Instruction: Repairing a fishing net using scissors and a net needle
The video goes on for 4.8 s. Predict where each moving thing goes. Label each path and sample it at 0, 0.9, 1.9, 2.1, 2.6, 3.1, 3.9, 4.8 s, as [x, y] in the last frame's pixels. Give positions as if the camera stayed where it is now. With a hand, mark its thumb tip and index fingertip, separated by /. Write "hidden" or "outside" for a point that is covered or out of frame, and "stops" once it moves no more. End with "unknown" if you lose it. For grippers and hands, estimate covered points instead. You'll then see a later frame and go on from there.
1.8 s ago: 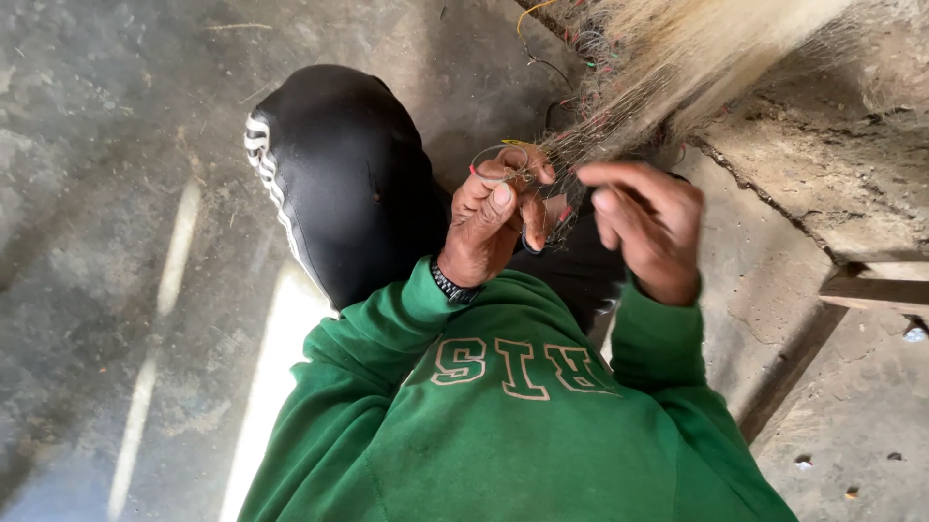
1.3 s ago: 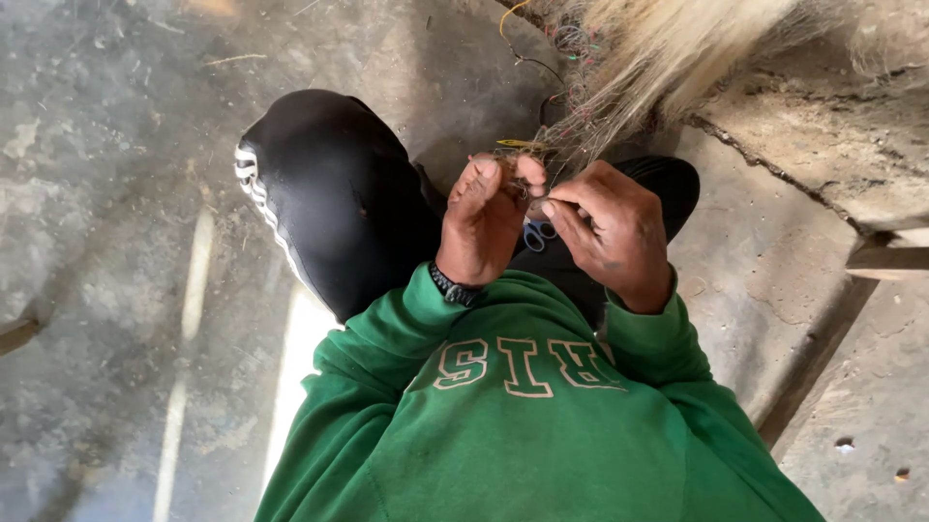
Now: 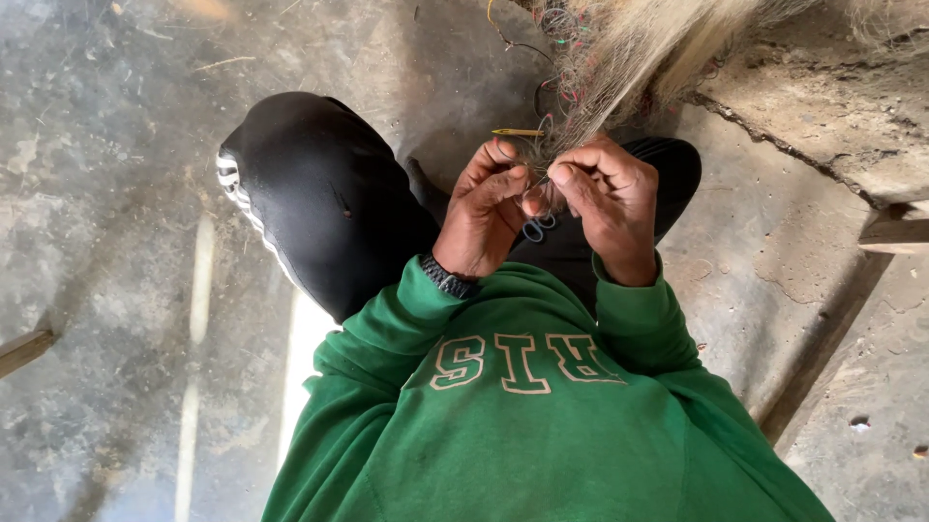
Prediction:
pale nylon fishing net with metal rings: [617, 65] [620, 66] [620, 65] [616, 65] [615, 67] [608, 72] [602, 53] [594, 53]
blue-handled scissors: [534, 222] [534, 222] [534, 222] [534, 222] [534, 222] [534, 222] [534, 222] [596, 246]
left hand: [521, 170]/[513, 158] [557, 221]/[532, 140] [547, 167]/[548, 153] [539, 169]/[543, 165] [523, 164]/[528, 172] [528, 172]/[529, 175] [505, 171]/[505, 175] [498, 163]/[503, 171]
right hand: [560, 168]/[557, 169] [566, 184]/[562, 186] [566, 173]/[564, 179] [567, 172]/[570, 181] [578, 169]/[577, 175] [561, 169]/[562, 174] [511, 204]/[532, 212] [522, 223]/[524, 204]

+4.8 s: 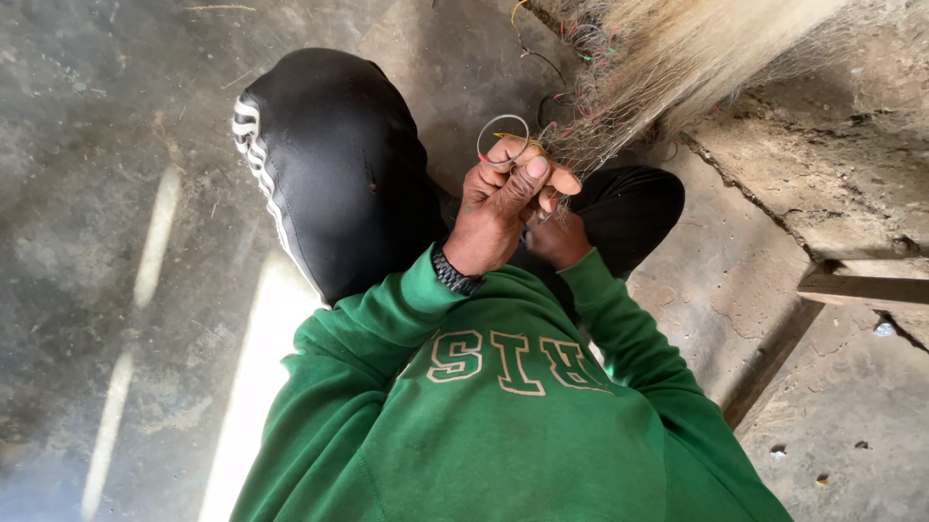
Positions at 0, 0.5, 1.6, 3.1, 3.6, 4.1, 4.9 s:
pale nylon fishing net with metal rings: [660, 73] [662, 72] [651, 75] [648, 77] [644, 77] [652, 78] [670, 89]
blue-handled scissors: [601, 259] [643, 280] [603, 232] [606, 201] [607, 201] [685, 216] [653, 248]
left hand: [543, 163]/[545, 171] [545, 158]/[546, 178] [548, 177]/[552, 185] [542, 176]/[548, 181] [543, 177]/[550, 180] [537, 166]/[548, 173] [523, 154]/[526, 158]
right hand: [522, 228]/[526, 209] [653, 311]/[633, 268] [603, 252]/[615, 218] [609, 212]/[620, 173] [616, 205]/[624, 176] [649, 235]/[675, 202] [647, 295]/[612, 262]

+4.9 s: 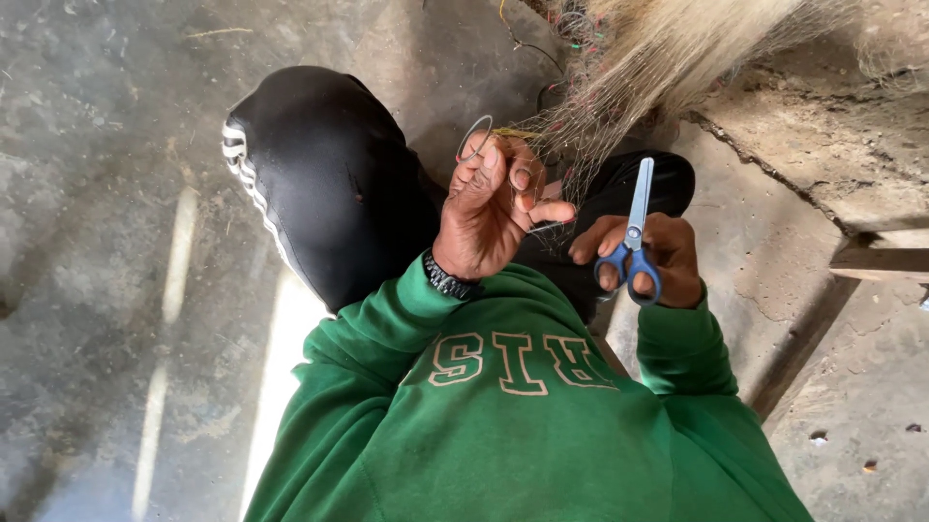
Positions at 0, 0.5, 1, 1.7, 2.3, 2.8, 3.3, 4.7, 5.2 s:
pale nylon fishing net with metal rings: [642, 73] [638, 75] [638, 72] [638, 75] [632, 74] [628, 72] [626, 71] [652, 50] [663, 55]
blue-handled scissors: [633, 239] [608, 319] [533, 243] [611, 268] [593, 263] [589, 261] [587, 259] [532, 242] [545, 222]
left hand: [498, 152]/[502, 156] [500, 153]/[508, 162] [507, 154]/[512, 161] [503, 151]/[511, 155] [508, 151]/[516, 155] [507, 153]/[517, 159] [511, 153]/[519, 162] [504, 153]/[513, 157] [523, 150]/[533, 159]
right hand: [637, 287]/[601, 255] [610, 342]/[593, 309] [509, 247]/[540, 236] [652, 322]/[597, 292] [618, 304]/[582, 276] [613, 301]/[580, 272] [607, 301]/[579, 269] [533, 236]/[536, 234] [648, 192]/[565, 148]

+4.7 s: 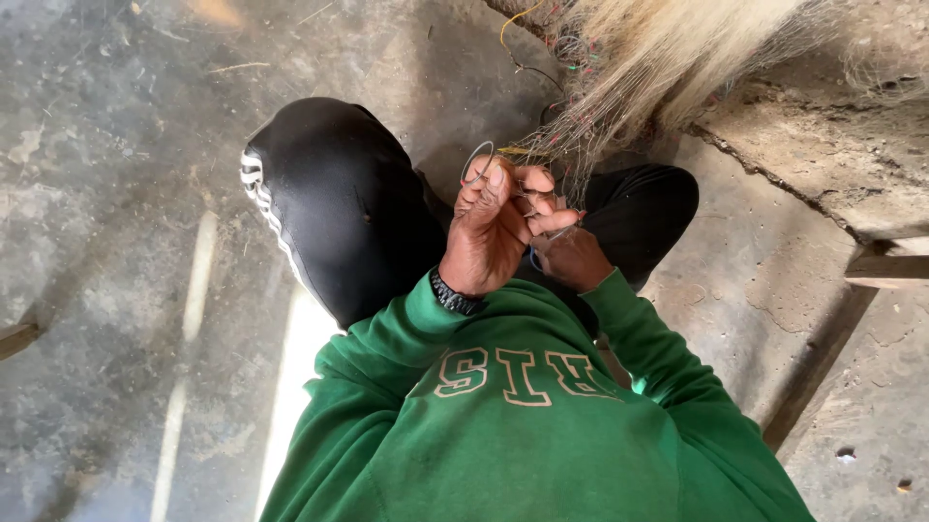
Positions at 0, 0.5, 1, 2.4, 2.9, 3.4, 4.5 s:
pale nylon fishing net with metal rings: [636, 73] [647, 77] [650, 93] [642, 95] [639, 99] [621, 113] [624, 79]
left hand: [500, 172]/[510, 176] [518, 169]/[528, 176] [525, 159]/[533, 166] [525, 153]/[535, 165] [534, 157]/[545, 171] [515, 146]/[512, 162] [547, 180]/[542, 178]
right hand: [537, 251]/[540, 249] [642, 205]/[560, 166] [644, 214]/[637, 218] [625, 205]/[616, 210] [622, 205]/[613, 209] [642, 178]/[632, 181] [573, 143]/[560, 160]

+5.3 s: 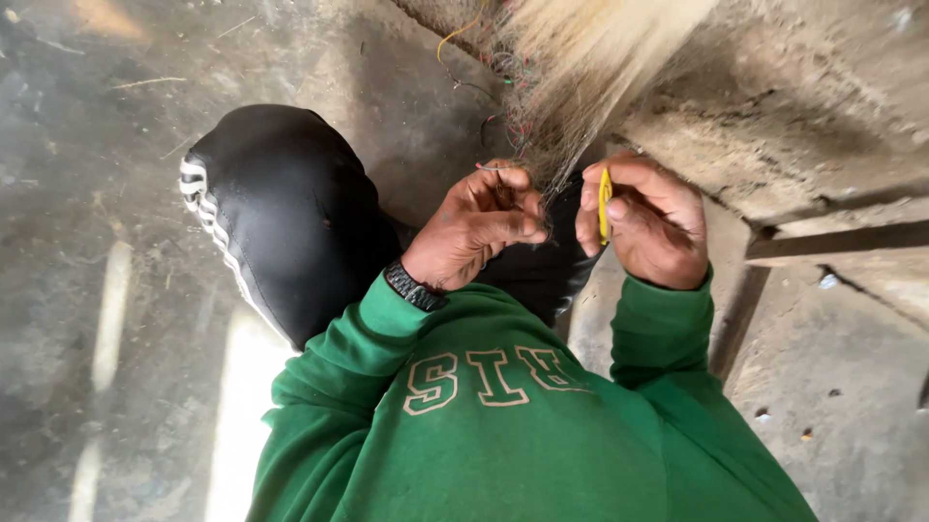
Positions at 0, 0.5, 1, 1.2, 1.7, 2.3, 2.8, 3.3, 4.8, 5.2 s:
pale nylon fishing net with metal rings: [588, 73] [573, 83] [571, 90] [563, 89] [566, 92] [568, 95] [564, 91] [570, 95] [561, 89] [561, 90]
yellow net needle: [604, 204] [602, 166] [616, 178] [622, 184] [642, 202] [629, 205] [639, 198] [689, 171] [544, 210] [531, 216]
left hand: [541, 229]/[525, 185] [534, 218]/[524, 196] [530, 225]/[525, 189] [533, 226]/[526, 192] [535, 221]/[519, 194] [532, 210]/[513, 194] [528, 203]/[502, 189] [533, 208]/[500, 205] [518, 197]/[487, 190] [512, 192]/[480, 187]
right hand: [616, 213]/[592, 177] [620, 175]/[599, 150] [808, 12]/[763, 43] [872, 120]/[811, 107] [730, 215]/[653, 217] [701, 209]/[636, 216] [689, 201]/[647, 200] [759, 167]/[757, 146] [564, 218]/[543, 203] [547, 228]/[531, 206]

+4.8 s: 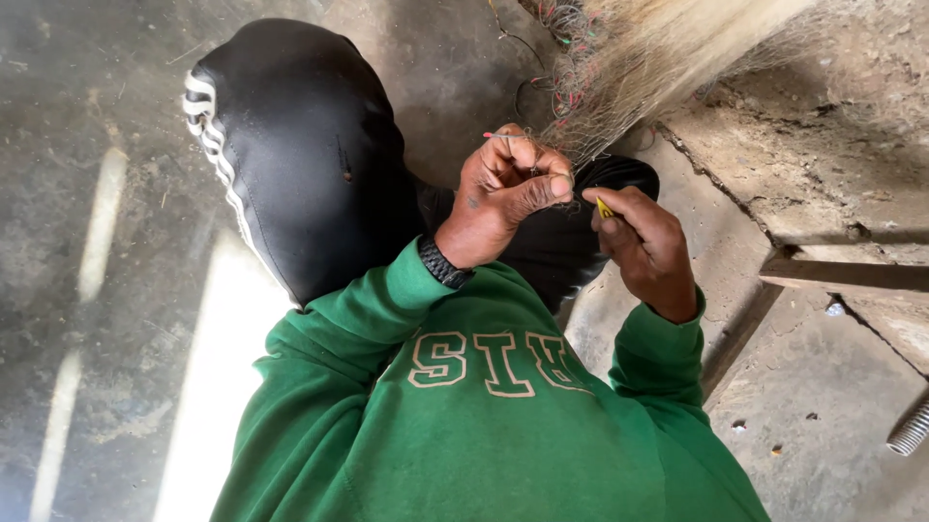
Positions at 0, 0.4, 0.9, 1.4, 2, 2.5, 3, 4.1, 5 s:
yellow net needle: [604, 209] [586, 213] [640, 209] [686, 258] [719, 276] [701, 258] [690, 239] [580, 195] [576, 196]
left hand: [566, 184]/[533, 170] [562, 178]/[527, 165] [564, 178]/[524, 169] [571, 183]/[534, 177] [563, 190]/[512, 178] [559, 192]/[510, 178] [555, 191]/[504, 181] [556, 204]/[517, 188] [564, 202]/[523, 190]
right hand: [610, 217]/[589, 195] [589, 224]/[576, 196] [639, 211]/[616, 217] [684, 261]/[683, 217] [722, 290]/[693, 268] [707, 268]/[681, 257] [699, 244]/[668, 235] [577, 194]/[586, 187] [562, 215]/[578, 176]

